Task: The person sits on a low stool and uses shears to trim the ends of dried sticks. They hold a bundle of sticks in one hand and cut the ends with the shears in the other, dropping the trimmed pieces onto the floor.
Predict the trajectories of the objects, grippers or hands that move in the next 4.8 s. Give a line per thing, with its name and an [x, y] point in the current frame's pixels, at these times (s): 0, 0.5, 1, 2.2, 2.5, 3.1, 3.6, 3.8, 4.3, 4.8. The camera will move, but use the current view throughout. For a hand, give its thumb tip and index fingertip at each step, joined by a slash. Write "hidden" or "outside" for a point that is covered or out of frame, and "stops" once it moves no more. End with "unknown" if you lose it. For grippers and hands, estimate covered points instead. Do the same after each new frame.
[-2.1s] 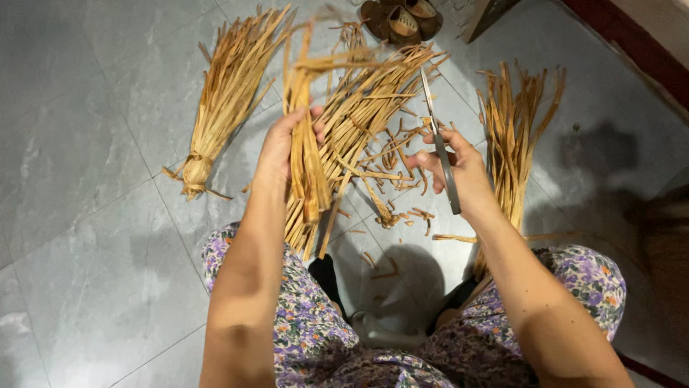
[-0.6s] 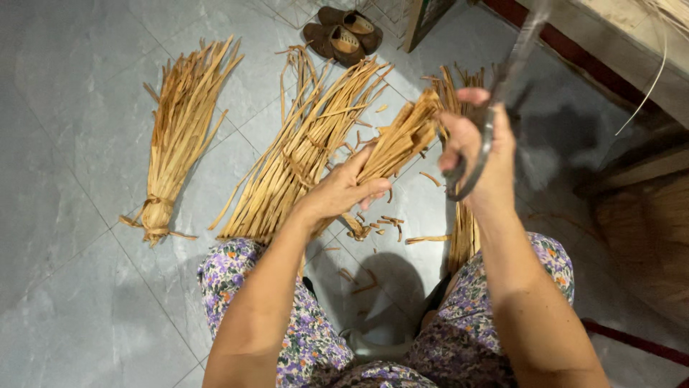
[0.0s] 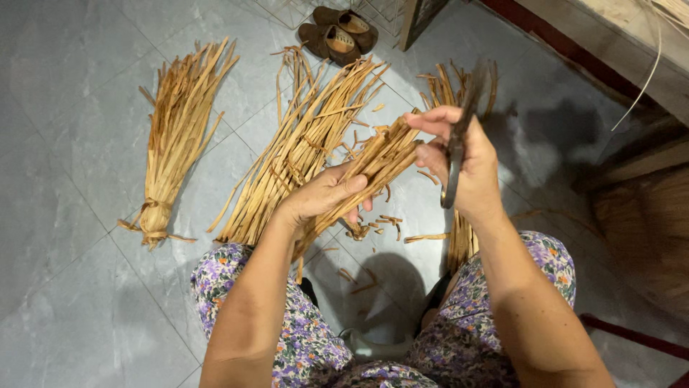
metal shears with dark handles: [461, 131] [405, 155] [433, 138] [413, 147] [470, 129] [437, 140] [429, 151] [424, 154] [419, 153] [418, 149]
bunch of dried sticks: [357, 181] [355, 165] [357, 176] [355, 180] [352, 177] [324, 155] [319, 152] [318, 152] [323, 160] [321, 157]
left hand: [368, 177]/[382, 176] [372, 169]/[378, 157] [375, 183]/[379, 165] [373, 199]/[371, 163] [369, 197]/[371, 169] [342, 168]/[340, 152] [331, 153]/[332, 160] [332, 156]/[329, 149] [339, 162]/[334, 142] [337, 159]/[330, 149]
right hand: [418, 149]/[429, 115] [387, 165]/[404, 135] [408, 146]/[425, 123] [400, 155]/[417, 132] [434, 135]/[453, 114] [412, 170]/[420, 129] [409, 186]/[413, 144] [403, 182]/[410, 147] [400, 180]/[406, 147] [396, 175]/[401, 148]

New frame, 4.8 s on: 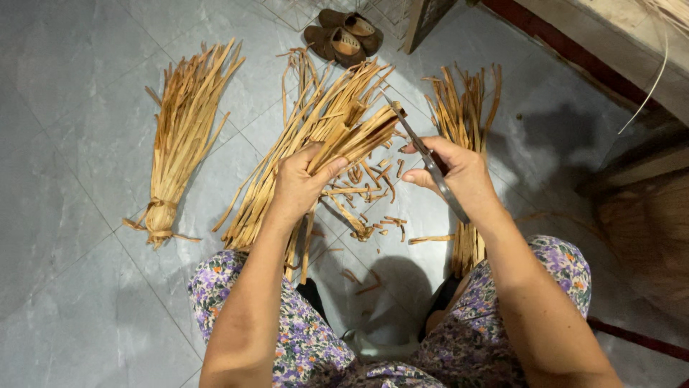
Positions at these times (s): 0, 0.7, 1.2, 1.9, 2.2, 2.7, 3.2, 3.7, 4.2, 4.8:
metal shears with dark handles: [424, 153] [438, 143] [422, 158] [432, 139] [434, 137] [433, 157] [411, 147] [486, 117] [497, 131] [500, 153]
bunch of dried sticks: [327, 160] [319, 158] [303, 152] [306, 151] [320, 161] [343, 177] [374, 164] [420, 145] [370, 140] [278, 165]
left hand: [343, 162]/[336, 152] [338, 161]/[336, 152] [326, 153]/[320, 137] [328, 156]/[324, 149] [339, 169]/[336, 167] [358, 197]/[361, 179] [381, 193]/[380, 172] [405, 188]/[389, 174] [292, 121]/[302, 120] [190, 118]/[212, 107]
right hand: [402, 178]/[407, 151] [414, 167]/[421, 146] [400, 192]/[409, 142] [409, 161]/[414, 144] [410, 161]/[417, 129] [403, 175]/[409, 137] [377, 180]/[392, 130] [437, 127]/[471, 101] [463, 132]/[480, 106] [496, 124]/[511, 125]

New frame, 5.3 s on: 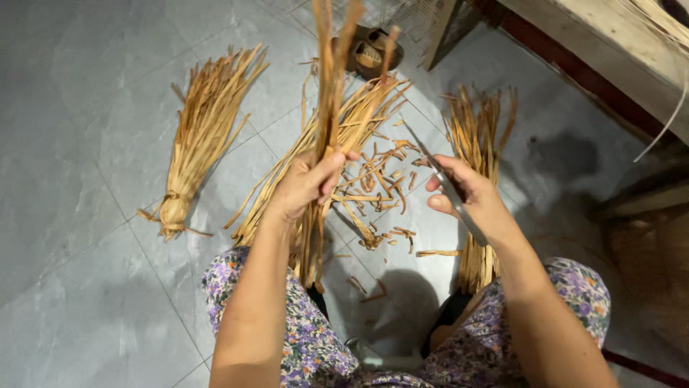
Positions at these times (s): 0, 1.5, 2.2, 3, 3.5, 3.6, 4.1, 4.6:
metal shears with dark handles: [441, 178] [452, 173] [451, 176] [462, 166] [467, 167] [473, 163] [485, 146] [419, 178]
bunch of dried sticks: [323, 151] [346, 186] [344, 184] [349, 191] [351, 189] [352, 190] [369, 208] [333, 151]
left hand: [340, 154]/[355, 159] [353, 179]/[375, 216] [350, 177]/[374, 214] [357, 192]/[375, 223] [359, 192]/[374, 222] [360, 194]/[374, 223] [379, 217]/[384, 242] [359, 151]/[367, 166]
right hand: [429, 204]/[430, 163] [439, 201]/[437, 163] [437, 206]/[435, 171] [444, 192]/[445, 160] [444, 186]/[449, 160] [448, 182]/[455, 153] [460, 165]/[471, 135] [394, 206]/[406, 161]

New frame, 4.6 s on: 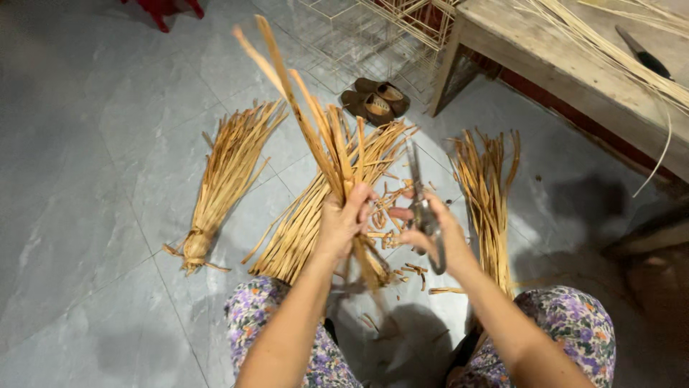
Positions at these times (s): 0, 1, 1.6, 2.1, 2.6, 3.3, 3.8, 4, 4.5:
metal shears with dark handles: [421, 210] [583, 209] outside outside [559, 209] [421, 173] [428, 182] [431, 187] [483, 202]
bunch of dried sticks: [340, 185] [530, 223] [480, 224] [482, 238] hidden hidden hidden hidden hidden
left hand: [364, 186]/[372, 199] [481, 285]/[479, 266] [498, 272]/[478, 262] [503, 292]/[476, 263] [522, 231]/[542, 217] [426, 183]/[424, 166] [432, 192]/[430, 174] [438, 196]/[438, 179] [500, 226]/[492, 199]
right hand: [398, 236]/[408, 195] [531, 199]/[562, 176] outside outside [551, 234]/[575, 195] [579, 379]/[582, 374] outside outside [471, 248]/[495, 204]

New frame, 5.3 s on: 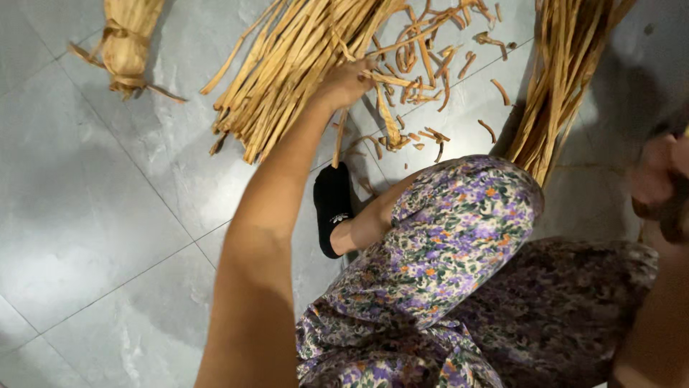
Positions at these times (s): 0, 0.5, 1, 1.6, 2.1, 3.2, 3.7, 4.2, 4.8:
metal shears with dark handles: [673, 167] hidden hidden outside [674, 103] [643, 88] [580, 93] [533, 106] [642, 128]
bunch of dried sticks with curled ends: hidden hidden [276, 39] [286, 36] [290, 14] outside [492, 12] [499, 49] [537, 133]
left hand: [377, 81]/[375, 63] [372, 75]/[373, 68] [258, 47]/[251, 27] [271, 93]/[241, 68] [278, 67]/[266, 57] outside outside outside [506, 137]/[555, 93]
right hand: [650, 197]/[664, 163] [655, 220]/[663, 192] [648, 206]/[650, 179] [664, 182]/[667, 154] [647, 135]/[660, 104] [585, 97]/outside [525, 118]/[564, 81] [492, 135]/[548, 96] [628, 144]/[584, 127]

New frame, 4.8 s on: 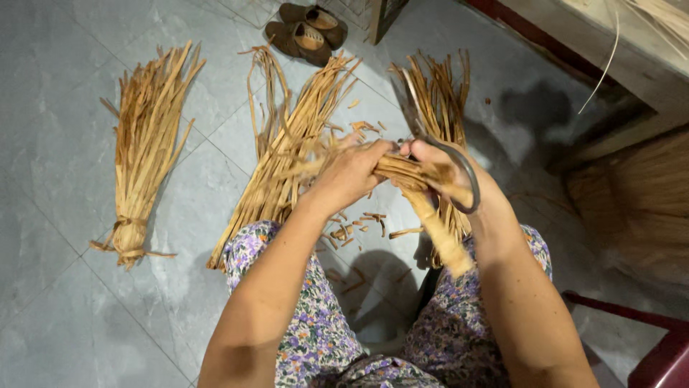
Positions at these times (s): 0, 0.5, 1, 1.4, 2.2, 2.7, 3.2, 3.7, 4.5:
metal shears with dark handles: [428, 145] [486, 124] [492, 119] [449, 141] [453, 140] [460, 148] [479, 127] [429, 162] [437, 156]
bunch of dried sticks with curled ends: [392, 168] [376, 156] [399, 182] [386, 176] [388, 174] [396, 167] [360, 158] [327, 150] [331, 146]
left hand: [385, 178]/[392, 146] [393, 169]/[391, 165] [407, 188]/[412, 191] [398, 165]/[410, 159] [403, 183]/[393, 169] [416, 185]/[403, 158] [385, 162]/[379, 158] [352, 152]/[343, 153] [353, 142]/[348, 144]
right hand: [422, 155]/[410, 156] [440, 135]/[463, 122] [446, 127]/[473, 113] [411, 157]/[431, 139] [441, 149]/[452, 114] [427, 150]/[451, 128] [443, 143]/[461, 119] [409, 188]/[412, 149] [415, 174]/[421, 153]

